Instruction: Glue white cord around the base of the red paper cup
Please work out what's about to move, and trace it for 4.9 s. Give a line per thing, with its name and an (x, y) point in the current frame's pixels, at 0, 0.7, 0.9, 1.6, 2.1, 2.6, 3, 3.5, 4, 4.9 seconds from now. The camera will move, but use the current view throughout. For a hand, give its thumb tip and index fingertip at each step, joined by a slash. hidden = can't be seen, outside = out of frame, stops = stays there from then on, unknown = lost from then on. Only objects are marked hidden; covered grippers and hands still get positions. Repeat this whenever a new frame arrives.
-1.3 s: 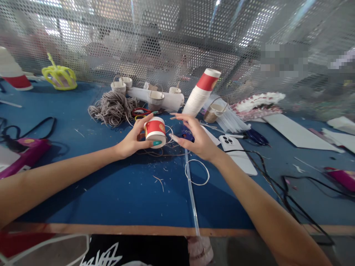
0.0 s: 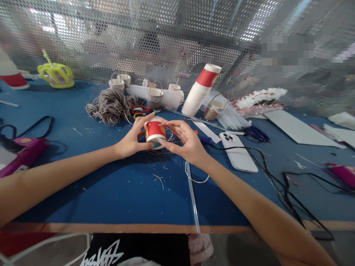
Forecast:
right hand: (161, 145)/(166, 126) (162, 143)/(165, 127) (162, 143)/(165, 127) (161, 149)/(167, 119) (164, 149)/(167, 118) (165, 145)/(168, 130) (165, 146)/(168, 131) (165, 146)/(165, 133) (166, 145)/(161, 138) (166, 146)/(164, 139)

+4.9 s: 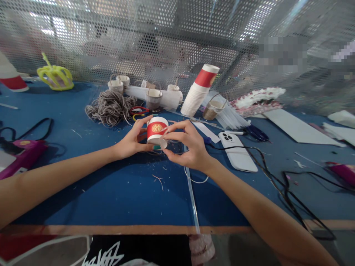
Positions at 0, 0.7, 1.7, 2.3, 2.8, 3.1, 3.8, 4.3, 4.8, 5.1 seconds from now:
white cord: (169, 139) (170, 134) (163, 148) hidden hidden hidden hidden hidden (170, 137) (169, 137)
left hand: (155, 149)/(155, 117) (155, 147)/(154, 113) (152, 146)/(149, 111) (150, 144)/(142, 119) (149, 143)/(145, 122) (148, 144)/(149, 127) (148, 145)/(147, 126) (152, 149)/(149, 109) (149, 148)/(151, 113) (150, 154)/(154, 113)
right hand: (165, 146)/(162, 139) (166, 147)/(171, 129) (164, 143)/(164, 129) (163, 141)/(167, 129) (163, 141)/(168, 129) (163, 141)/(171, 128) (164, 140)/(174, 130) (162, 147)/(174, 130) (164, 149)/(175, 117) (161, 155)/(165, 123)

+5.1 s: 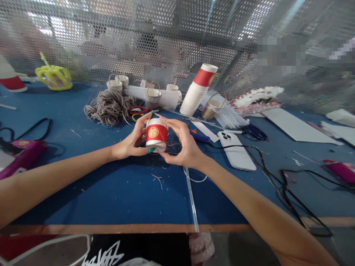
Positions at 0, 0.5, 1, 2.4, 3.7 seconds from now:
left hand: (149, 154)/(153, 113) (156, 153)/(153, 112) (157, 148)/(151, 109) (156, 148)/(153, 110) (155, 145)/(152, 114)
right hand: (160, 154)/(164, 122) (158, 150)/(163, 124) (160, 146)/(163, 129) (163, 146)/(162, 137) (161, 146)/(167, 122)

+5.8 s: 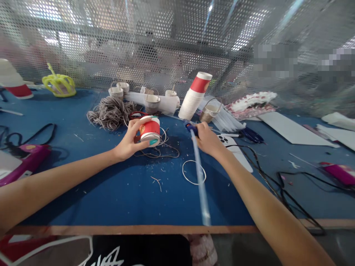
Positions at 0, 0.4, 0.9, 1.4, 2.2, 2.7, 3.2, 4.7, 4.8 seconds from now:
blue hot glue gun: (192, 129) (203, 123) (186, 136) stops
right hand: (192, 135)/(193, 132) (187, 131)/(190, 135) (173, 146)/(182, 149) (174, 146)/(184, 151) (177, 147)/(184, 149) (179, 146)/(184, 148) (182, 146)/(187, 149) (184, 140)/(192, 128) (186, 141)/(193, 125)

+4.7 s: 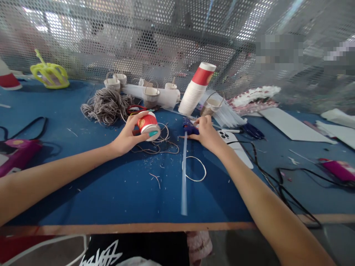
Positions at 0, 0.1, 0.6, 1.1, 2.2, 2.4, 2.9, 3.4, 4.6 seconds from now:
red and white paper cup: (149, 126) (148, 127) (149, 125) (148, 126) (150, 127) (154, 132) (156, 134) stops
left hand: (150, 135)/(149, 113) (151, 135)/(149, 113) (151, 134)/(149, 113) (151, 134)/(149, 113) (152, 137)/(150, 114) (153, 142)/(155, 117) (154, 146)/(159, 121) (156, 149)/(161, 123) (155, 148)/(161, 124)
right hand: (184, 136)/(192, 123) (186, 137)/(194, 120) (171, 152)/(171, 151) (167, 156)/(167, 155) (173, 146)/(172, 145) (173, 141)/(178, 131) (166, 144)/(174, 134) (167, 138)/(174, 153) (168, 133)/(175, 147)

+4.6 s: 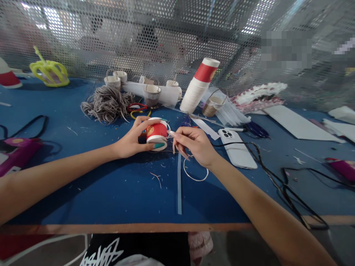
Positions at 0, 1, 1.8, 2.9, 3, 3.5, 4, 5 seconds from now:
right hand: (169, 131)/(176, 146) (173, 132)/(177, 138) (166, 148)/(160, 136) (167, 148)/(168, 139) (167, 148)/(168, 139) (166, 148)/(169, 139) (167, 148)/(178, 125) (163, 152)/(172, 124)

